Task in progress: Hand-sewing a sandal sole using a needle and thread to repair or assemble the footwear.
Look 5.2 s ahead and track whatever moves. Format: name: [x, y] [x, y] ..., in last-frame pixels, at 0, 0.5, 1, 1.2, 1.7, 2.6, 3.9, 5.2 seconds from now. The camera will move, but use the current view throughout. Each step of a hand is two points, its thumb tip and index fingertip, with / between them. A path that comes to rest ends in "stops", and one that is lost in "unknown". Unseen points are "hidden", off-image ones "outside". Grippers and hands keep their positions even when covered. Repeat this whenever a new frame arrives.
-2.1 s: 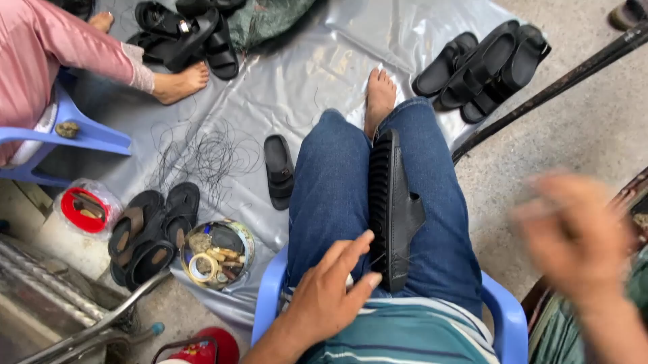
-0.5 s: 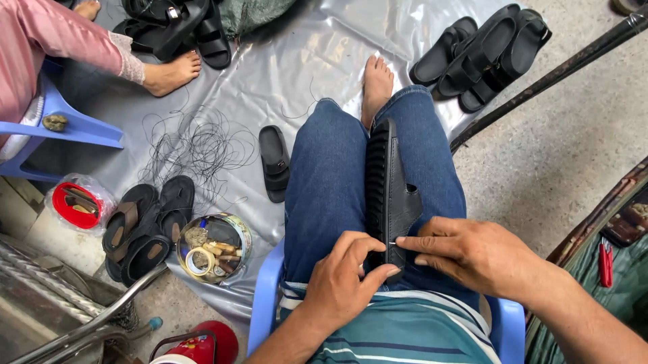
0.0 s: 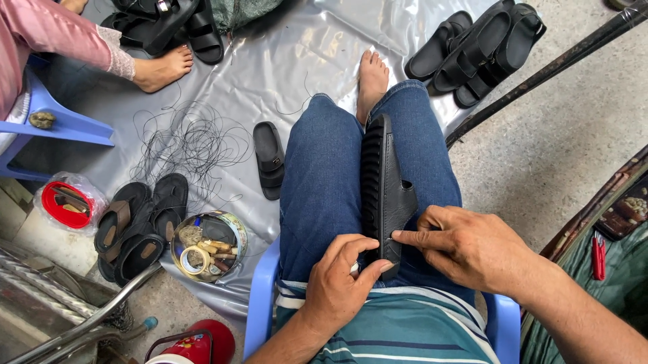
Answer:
sewing awl with wooden handle: [399, 238] [392, 236] [386, 235] [390, 236] [383, 234] [431, 237] hidden [411, 236]
left hand: [387, 265]/[375, 243] [381, 261]/[377, 243] [389, 260]/[382, 243] [372, 257]/[375, 243] [357, 235]/[354, 222] [372, 251]/[383, 227] [370, 263]/[370, 221] [285, 212]/[283, 193]
right hand: [425, 248]/[393, 234] [412, 254]/[389, 234] [403, 240]/[395, 233] [415, 248]/[399, 232] [408, 252]/[390, 233] [471, 258]/[432, 232] [505, 212]/[519, 185] [439, 254]/[407, 235]

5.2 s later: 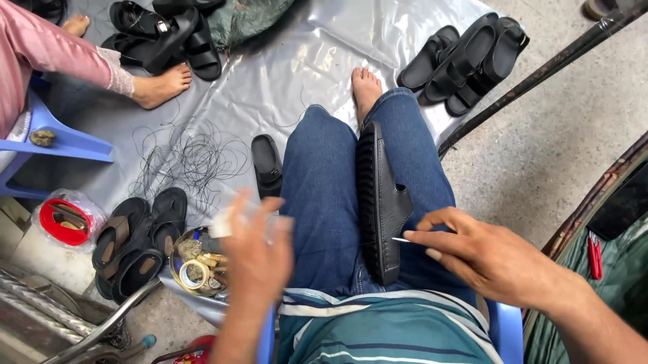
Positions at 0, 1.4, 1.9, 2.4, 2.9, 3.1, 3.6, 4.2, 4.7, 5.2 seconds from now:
sewing awl with wooden handle: [407, 240] [388, 234] [381, 242] [381, 239] [433, 227] [424, 234] [420, 232] [464, 219] [429, 220] [453, 214]
black sewing thread: hidden hidden hidden hidden [414, 232] [414, 239] [402, 246] hidden hidden hidden
left hand: [284, 220]/[281, 201] [382, 264]/[372, 243] [350, 270]/[354, 260] [352, 239]/[349, 224] [368, 256]/[385, 225] [405, 263]/[401, 227] [387, 263]/[388, 256] [360, 252]/[364, 219] [378, 287]/[373, 235] [319, 251]/[339, 238]
right hand: [435, 256]/[403, 239] [410, 243]/[387, 234] [403, 259]/[391, 239] [406, 259]/[385, 234] [476, 254]/[437, 219] [467, 258]/[425, 223] [413, 238]/[442, 247] [441, 235]/[444, 199] [405, 221]/[396, 211] [424, 222]/[417, 197]

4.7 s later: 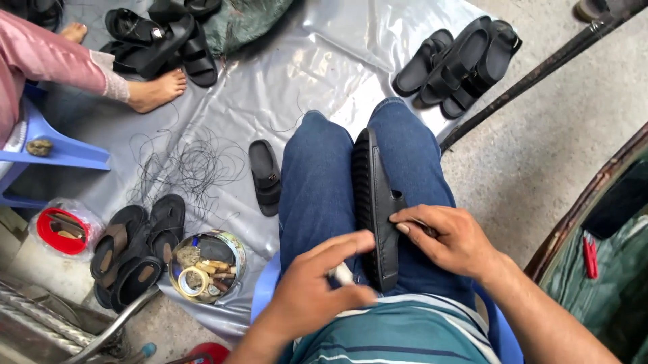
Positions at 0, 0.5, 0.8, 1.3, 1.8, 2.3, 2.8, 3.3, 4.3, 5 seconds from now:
black slide sandal with ridged sole: [377, 209] [379, 206] [379, 206] [379, 206] [379, 206] [344, 206] [378, 208] stops
sewing awl with wooden handle: [426, 227] [450, 222] [526, 250] [471, 259] [482, 226] [435, 235] [395, 244] [394, 239] [388, 240] [383, 239]
left hand: [377, 296]/[372, 244] [319, 259]/[338, 246] [281, 221]/[276, 203] [495, 320]/[507, 296] [394, 254]/[390, 235] [340, 253]/[333, 231] [383, 270]/[371, 247] [383, 267]/[373, 244] [377, 268]/[372, 249] [330, 273]/[336, 273]
right hand: [403, 229]/[393, 219] [421, 230]/[414, 205] [605, 285]/[525, 273] [481, 289]/[468, 273] [433, 227]/[454, 222] [397, 255]/[401, 225] [427, 257]/[393, 240] [425, 251]/[392, 234] [411, 248]/[388, 239] [408, 257]/[391, 236]

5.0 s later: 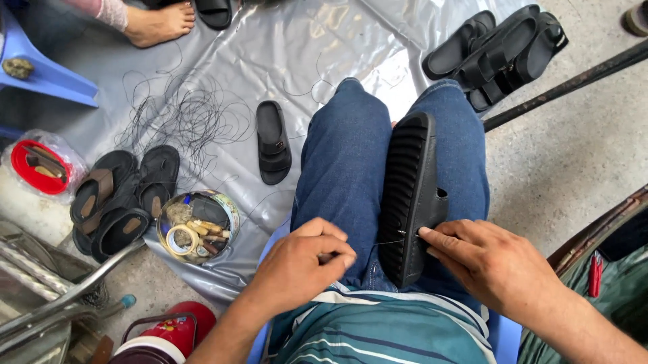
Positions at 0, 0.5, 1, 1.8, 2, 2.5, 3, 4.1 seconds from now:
sewing awl with wooden handle: [410, 234] [429, 238] [447, 242] [433, 255] [472, 258] [457, 246] [461, 220] [424, 231]
black sewing thread: [383, 244] [410, 246] [438, 248] [393, 246] [392, 244] [396, 237] [393, 231] hidden
left hand: [348, 260]/[353, 261] [393, 247]/[409, 226] [424, 265]/[426, 223] [409, 277]/[414, 274] [405, 278]/[414, 274] [383, 253]/[392, 224] [408, 270]/[405, 229] [411, 255]/[405, 230]
right hand: [435, 256]/[421, 232] [433, 256]/[419, 228] [490, 276]/[450, 234] [422, 264]/[434, 271] [436, 264]/[442, 272] [447, 261]/[448, 235] [434, 216]/[430, 211] [456, 250]/[424, 225]

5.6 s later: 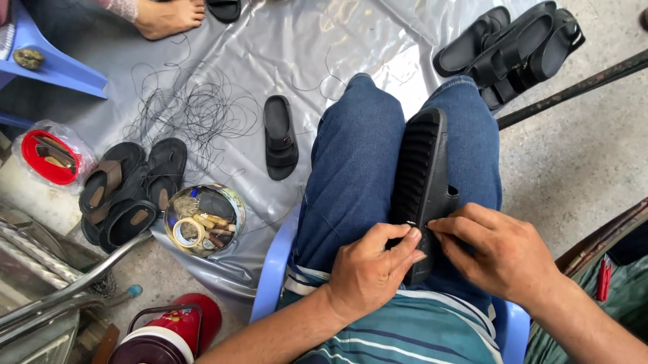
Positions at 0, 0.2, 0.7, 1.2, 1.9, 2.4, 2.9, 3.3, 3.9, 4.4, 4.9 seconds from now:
black slide sandal with ridged sole: [423, 192] [422, 198] [423, 192] [427, 197] [427, 196] [431, 203] [422, 198] [424, 203] [428, 204] [425, 200] [426, 197]
sewing awl with wooden handle: [419, 224] [423, 225] [440, 228] [456, 231] [440, 240] [497, 210] [476, 214] [483, 225] [436, 224] [436, 221] hidden
black sewing thread: hidden [400, 238] [423, 237] [446, 237] hidden hidden [407, 287] hidden hidden hidden hidden
left hand: [420, 252]/[419, 232] [377, 245]/[383, 239] [406, 239]/[414, 218] [434, 248]/[439, 215] [423, 263]/[417, 259] [403, 248]/[412, 215] [417, 300]/[426, 312] [389, 245]/[417, 216] [421, 253]/[415, 218] [421, 248]/[414, 223] [419, 249]/[422, 228]
right hand: [441, 235]/[434, 225] [449, 245]/[436, 222] [448, 248]/[431, 222] [501, 266]/[464, 222] [435, 254]/[453, 254] [476, 244]/[489, 194] [447, 213]/[442, 212] [452, 223]/[442, 219] [465, 245]/[434, 220] [470, 244]/[433, 215] [454, 248]/[433, 216]

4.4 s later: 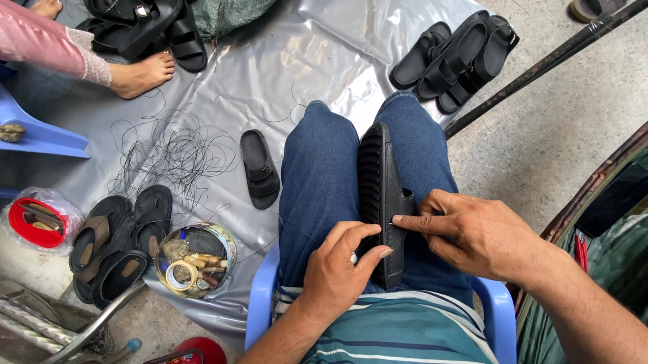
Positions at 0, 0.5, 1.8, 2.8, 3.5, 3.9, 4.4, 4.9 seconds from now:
sewing awl with wooden handle: [397, 222] hidden [378, 224] [420, 220] [418, 239] [443, 208] [424, 205] [442, 217]
left hand: [387, 250]/[377, 228] [386, 251]/[382, 231] [359, 249]/[365, 247] [396, 236]/[399, 223] [390, 267]/[390, 261] [366, 245]/[363, 207] [381, 269]/[375, 224] [343, 250]/[351, 213]
right hand: [430, 238]/[393, 217] [417, 244]/[395, 218] [406, 244]/[387, 219] [464, 244]/[420, 211] [412, 255]/[427, 261] [429, 241]/[431, 199] [403, 204]/[400, 198] [416, 224]/[415, 222]

